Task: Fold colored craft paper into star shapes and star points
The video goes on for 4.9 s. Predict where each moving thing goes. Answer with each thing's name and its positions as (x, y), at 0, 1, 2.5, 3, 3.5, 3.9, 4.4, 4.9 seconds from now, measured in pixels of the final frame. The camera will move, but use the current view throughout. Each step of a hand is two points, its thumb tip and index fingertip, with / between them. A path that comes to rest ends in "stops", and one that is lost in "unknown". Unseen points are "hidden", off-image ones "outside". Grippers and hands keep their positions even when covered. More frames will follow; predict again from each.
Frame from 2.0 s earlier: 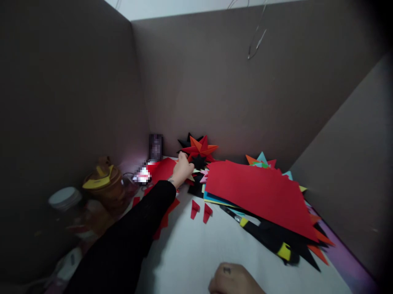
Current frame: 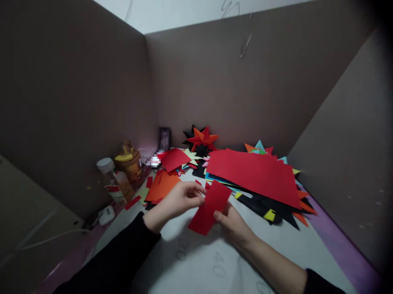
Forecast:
red rectangular paper strip: (209, 208) (220, 207) (219, 207) (219, 206) (218, 209) (231, 198) (213, 200) (208, 201)
left hand: (206, 202)/(207, 196) (180, 138)/(169, 141) (177, 140)/(165, 140) (177, 139)/(164, 138) (184, 134)/(175, 134) (231, 165)/(221, 156) (213, 193)/(213, 194) (207, 190)/(208, 189)
right hand: (215, 210)/(209, 195) (222, 199)/(219, 200) (222, 198)/(219, 200) (222, 199)/(219, 202) (220, 200)/(218, 202) (234, 197)/(238, 191) (226, 203)/(226, 193) (226, 217)/(215, 215)

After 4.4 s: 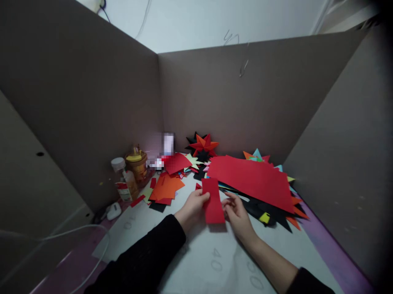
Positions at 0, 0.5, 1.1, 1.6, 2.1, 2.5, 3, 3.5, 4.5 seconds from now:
red rectangular paper strip: (212, 201) (208, 201) (219, 204) (219, 203) (219, 204) (219, 204) (219, 204) (219, 206) (222, 204)
left hand: (213, 194)/(213, 195) (207, 192)/(208, 191) (219, 197)/(219, 200) (216, 198)/(211, 195) (215, 199)/(215, 196) (215, 198)/(214, 199) (214, 197)/(213, 199) (217, 201)/(214, 202) (220, 205)/(214, 209)
right hand: (225, 204)/(224, 195) (225, 216)/(215, 213) (225, 200)/(228, 206) (226, 200)/(229, 206) (227, 201)/(229, 206) (227, 201)/(231, 201) (227, 200)/(232, 199) (226, 202)/(231, 202) (231, 197)/(239, 196)

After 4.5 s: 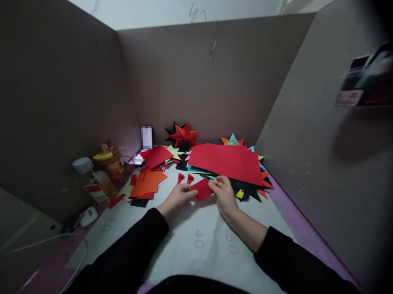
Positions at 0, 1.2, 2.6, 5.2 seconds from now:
red rectangular paper strip: (202, 189) (198, 197) (199, 204) (195, 201)
right hand: (209, 182)/(217, 180) (202, 192)/(201, 196) (204, 193)/(202, 198) (199, 190)/(199, 193)

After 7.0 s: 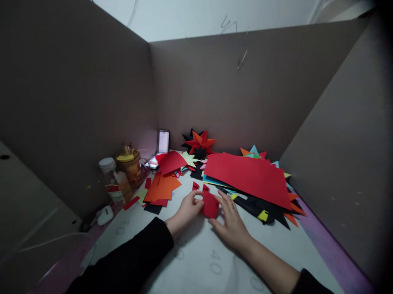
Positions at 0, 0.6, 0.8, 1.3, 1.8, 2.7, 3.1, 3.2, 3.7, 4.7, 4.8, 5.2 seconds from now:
red rectangular paper strip: (209, 205) (207, 215) (193, 206) (194, 206) (191, 186) stops
black and yellow utility knife: (244, 205) (244, 205) (244, 205) (242, 198) (228, 201) stops
left hand: (205, 205)/(204, 196) (207, 208)/(209, 202) (193, 199)/(198, 197) (193, 199)/(197, 193) (186, 188)/(187, 179) stops
right hand: (214, 217)/(214, 198) (217, 212)/(214, 201) (226, 201)/(223, 197) (240, 200)/(237, 195) (231, 205)/(220, 191) stops

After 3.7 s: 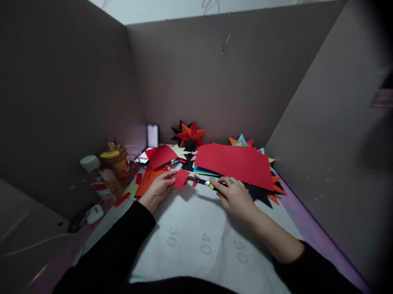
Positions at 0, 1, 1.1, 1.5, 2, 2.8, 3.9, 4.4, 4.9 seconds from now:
red rectangular paper strip: (181, 179) (182, 180) (182, 180) (182, 180) (183, 183) (193, 205) (210, 196) stops
black and yellow utility knife: (217, 188) (217, 188) (217, 188) (217, 187) (218, 186) (224, 189) (223, 195) stops
left hand: (177, 180)/(178, 171) (177, 181)/(178, 172) (177, 181)/(178, 172) (177, 181)/(178, 172) (179, 183)/(180, 175) (194, 195)/(197, 193) unknown
right hand: (220, 191)/(209, 180) (220, 192)/(210, 180) (220, 192)/(210, 180) (221, 192)/(210, 180) (221, 191)/(211, 179) (215, 190)/(215, 178) (213, 191)/(218, 186) stops

